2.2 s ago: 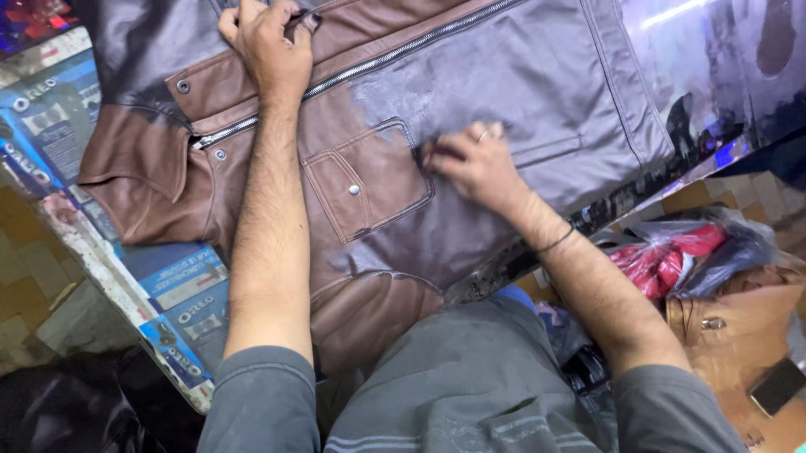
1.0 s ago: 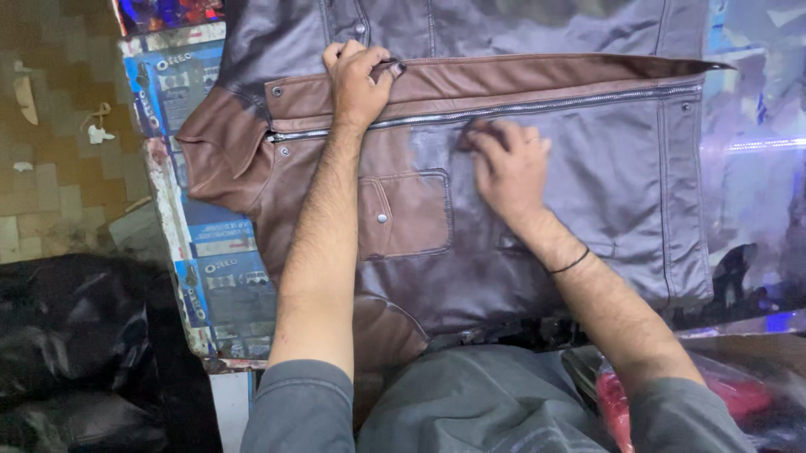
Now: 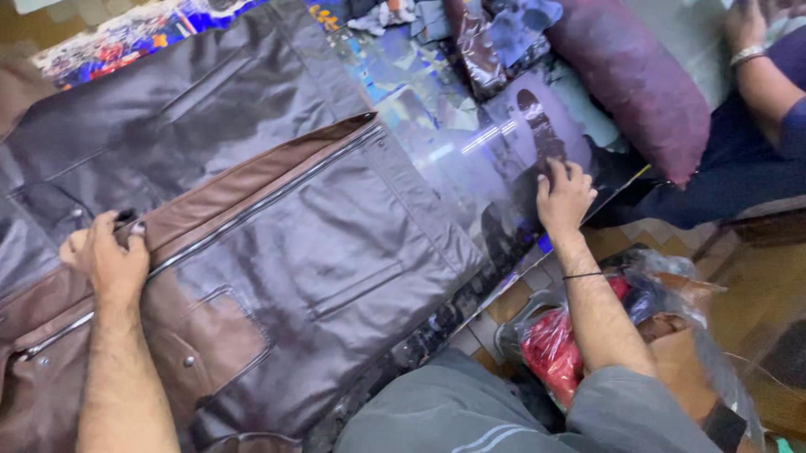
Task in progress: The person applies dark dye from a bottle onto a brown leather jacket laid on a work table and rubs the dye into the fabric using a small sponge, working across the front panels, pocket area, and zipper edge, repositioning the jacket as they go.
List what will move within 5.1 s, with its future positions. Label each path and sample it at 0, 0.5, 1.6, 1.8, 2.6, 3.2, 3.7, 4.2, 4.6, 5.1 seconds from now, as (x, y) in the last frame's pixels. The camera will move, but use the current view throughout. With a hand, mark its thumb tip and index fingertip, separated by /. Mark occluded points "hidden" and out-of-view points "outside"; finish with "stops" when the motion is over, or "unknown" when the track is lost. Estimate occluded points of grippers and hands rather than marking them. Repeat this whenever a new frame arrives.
brown leather jacket: (208, 233) (222, 225) (184, 246) (169, 259) (141, 272) (140, 278) (129, 286) (132, 283) (111, 289) (110, 282)
small dye-stained sponge: (552, 166) (553, 156) (387, 250) (257, 313) (143, 282) (215, 289) (155, 321) (207, 289) (159, 286) (140, 292)
left hand: (139, 225)/(123, 212) (188, 209)/(171, 193) (155, 352)/(116, 327) (152, 353)/(132, 341) (147, 353)/(108, 334) (146, 355)/(99, 319) (144, 367)/(95, 336) (151, 363)/(97, 336) (143, 356)/(61, 336) (79, 336)/(37, 297)
right hand: (538, 173)/(547, 153) (542, 159)/(548, 148) (400, 251)/(398, 230) (257, 324)/(253, 297) (151, 290)/(132, 276) (216, 303)/(210, 286) (151, 325)/(148, 311) (202, 298)/(202, 283) (164, 300)/(150, 285) (160, 298)/(142, 289)

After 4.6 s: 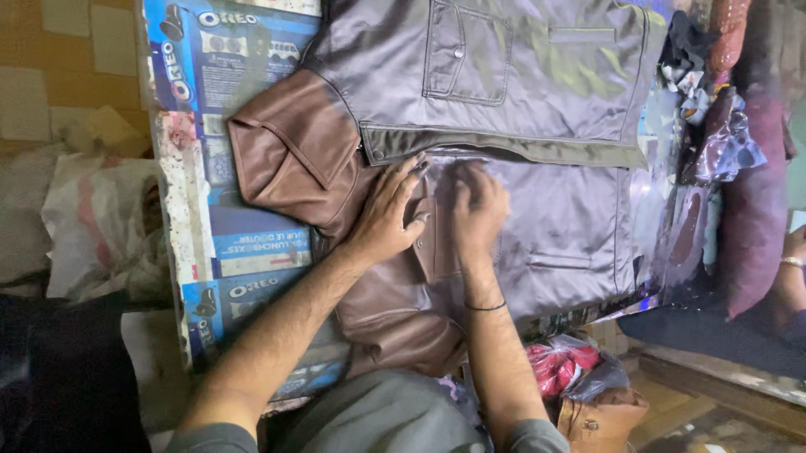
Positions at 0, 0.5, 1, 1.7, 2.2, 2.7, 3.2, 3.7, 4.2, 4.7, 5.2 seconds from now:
small dye-stained sponge: (469, 174) (442, 165) (424, 162) (365, 162) (368, 150) (368, 147) (360, 189) (415, 189) (363, 158) (359, 148) (396, 163)
left hand: (423, 216)/(421, 168) (384, 167)/(405, 121) (354, 158)/(378, 113) (345, 123)/(370, 99) (342, 120)/(364, 93) (340, 119)/(362, 94) (339, 119)/(363, 93) (335, 121)/(363, 93) (334, 132)/(361, 92) (327, 124)/(358, 83) (325, 127)/(357, 92)
right hand: (459, 185)/(463, 168) (452, 181)/(451, 166) (430, 181)/(422, 168) (376, 176)/(374, 162) (368, 161)/(377, 147) (367, 158)/(377, 141) (373, 200)/(360, 191) (416, 199)/(406, 189) (367, 172)/(370, 157) (357, 157)/(365, 144) (384, 177)/(387, 162)

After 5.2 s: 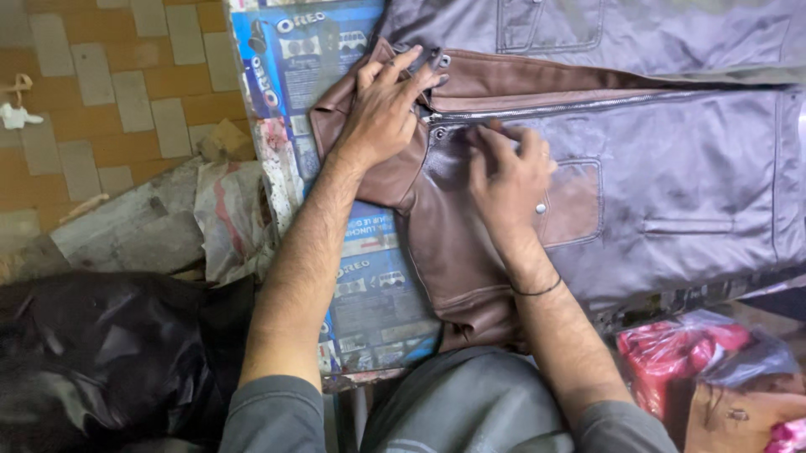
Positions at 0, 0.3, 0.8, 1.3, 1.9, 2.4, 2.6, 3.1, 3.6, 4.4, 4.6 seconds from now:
brown leather jacket: (579, 109) (577, 111) (585, 114) (611, 113) (615, 112) (613, 93) (613, 94) (617, 95) (622, 90) (633, 86) (630, 83)
small dye-stained sponge: (482, 135) (534, 121) (570, 130) (502, 142) (512, 146) (545, 125) (553, 120) (584, 125) (548, 201) (564, 185) (571, 219)
left hand: (407, 108)/(435, 65) (404, 107)/(432, 61) (423, 117)/(442, 87) (552, 291)/(551, 261) (531, 296)/(528, 283) (559, 200)/(546, 173) (556, 197)/(544, 168) (495, 203)/(481, 181) (495, 198)/(478, 176) (503, 193)/(491, 169) (508, 193)/(499, 169)
right hand: (471, 151)/(473, 135) (534, 138)/(528, 123) (561, 149)/(558, 136) (522, 162)/(497, 156) (525, 162)/(510, 165) (564, 130)/(541, 133) (572, 126)/(549, 121) (581, 149)/(577, 134) (553, 200)/(541, 190) (561, 201)/(551, 190) (571, 230)/(559, 224)

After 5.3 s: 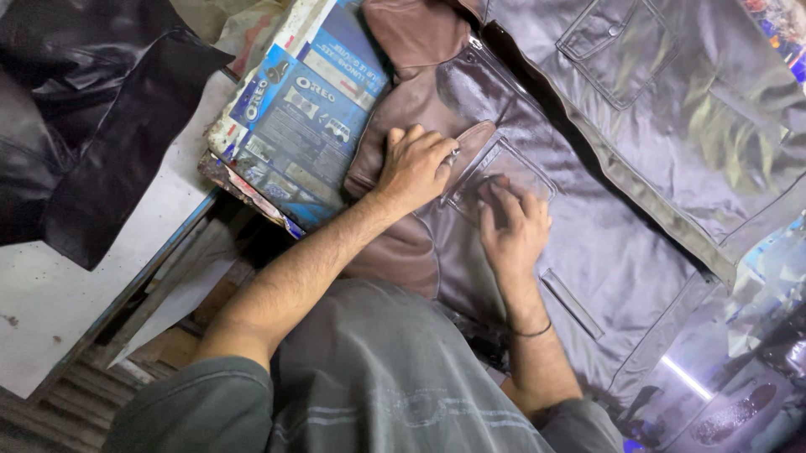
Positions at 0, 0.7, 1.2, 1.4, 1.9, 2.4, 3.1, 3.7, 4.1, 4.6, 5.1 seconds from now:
brown leather jacket: (569, 138) (562, 144) (552, 135) (556, 139) (562, 141) (569, 141) (577, 149) (584, 165) (575, 162) (554, 157) (556, 155)
small dye-stained sponge: (491, 193) (466, 228) (475, 238) (452, 223) (499, 260) (516, 224) (540, 230) (559, 210) (636, 267) (757, 448) outside
left hand: (445, 164)/(454, 148) (443, 161)/(451, 144) (440, 163)/(448, 145) (440, 163)/(448, 147) (437, 166)/(445, 149) (434, 165)/(440, 151) (433, 168)/(441, 155) (424, 198)/(432, 181) (409, 186)/(409, 179) (404, 190)/(400, 186) (401, 188)/(406, 177)
right hand: (484, 206)/(493, 191) (455, 220)/(468, 222) (464, 232)/(474, 229) (448, 230)/(460, 220) (490, 261)/(504, 256) (514, 233)/(515, 219) (530, 244)/(527, 230) (547, 228)/(545, 216) (623, 283)/(641, 275) (748, 439)/(764, 439) outside/(744, 450)

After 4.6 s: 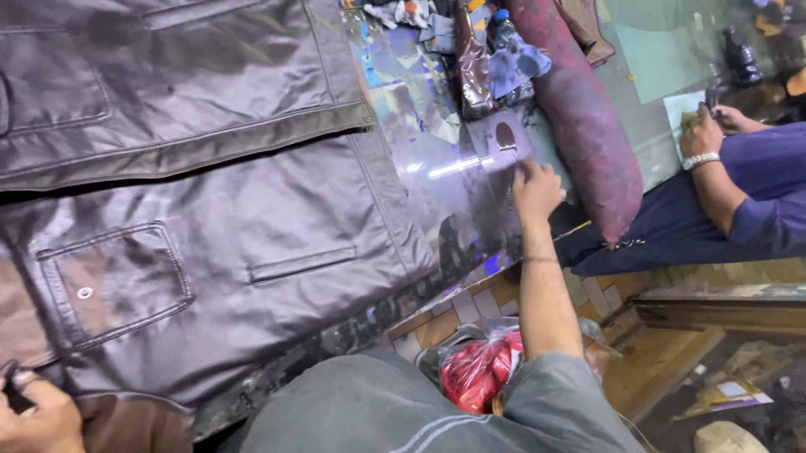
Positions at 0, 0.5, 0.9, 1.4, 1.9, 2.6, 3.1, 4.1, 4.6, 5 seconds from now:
brown leather jacket: (145, 182) (143, 179) (124, 173) (59, 178) (24, 193) (37, 188) (42, 180) (133, 177) (102, 176) (99, 176)
small dye-stained sponge: (525, 169) (532, 182) (507, 179) (106, 295) (159, 236) (125, 219) (69, 225) (108, 257) (86, 276) (88, 259)
left hand: (22, 379)/(26, 375) (26, 377)/(25, 360) (39, 342)/(19, 344) (4, 331)/outside (7, 331)/outside (18, 331)/outside (19, 329)/outside (34, 347)/(5, 363) (38, 337)/(9, 345) (35, 339)/outside
right hand: (516, 170)/(522, 159) (527, 185)/(528, 176) (501, 174)/(503, 158) (133, 301)/(105, 297) (164, 255)/(150, 247) (133, 228)/(122, 215) (85, 242)/(63, 237) (141, 283)/(99, 276) (127, 292)/(89, 290) (116, 282)/(84, 282)

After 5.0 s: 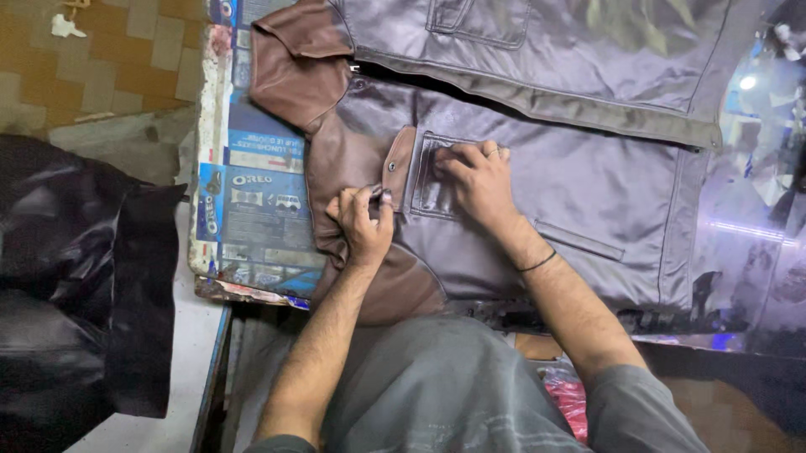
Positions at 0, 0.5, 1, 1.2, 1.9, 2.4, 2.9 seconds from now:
small dye-stained sponge: (445, 161) (419, 210) (474, 219) (487, 170) (428, 114) (493, 143) (423, 106)
left hand: (387, 198)/(376, 188) (385, 199)/(374, 188) (383, 198)/(373, 190) (381, 200)/(371, 189) (382, 197)/(370, 186) (379, 110)/(387, 87) (355, 27)/outside
right hand: (448, 186)/(434, 176) (442, 222)/(419, 212) (486, 230)/(476, 216) (484, 191)/(478, 176) (433, 132)/(426, 117) (505, 155)/(494, 141) (437, 119)/(428, 103)

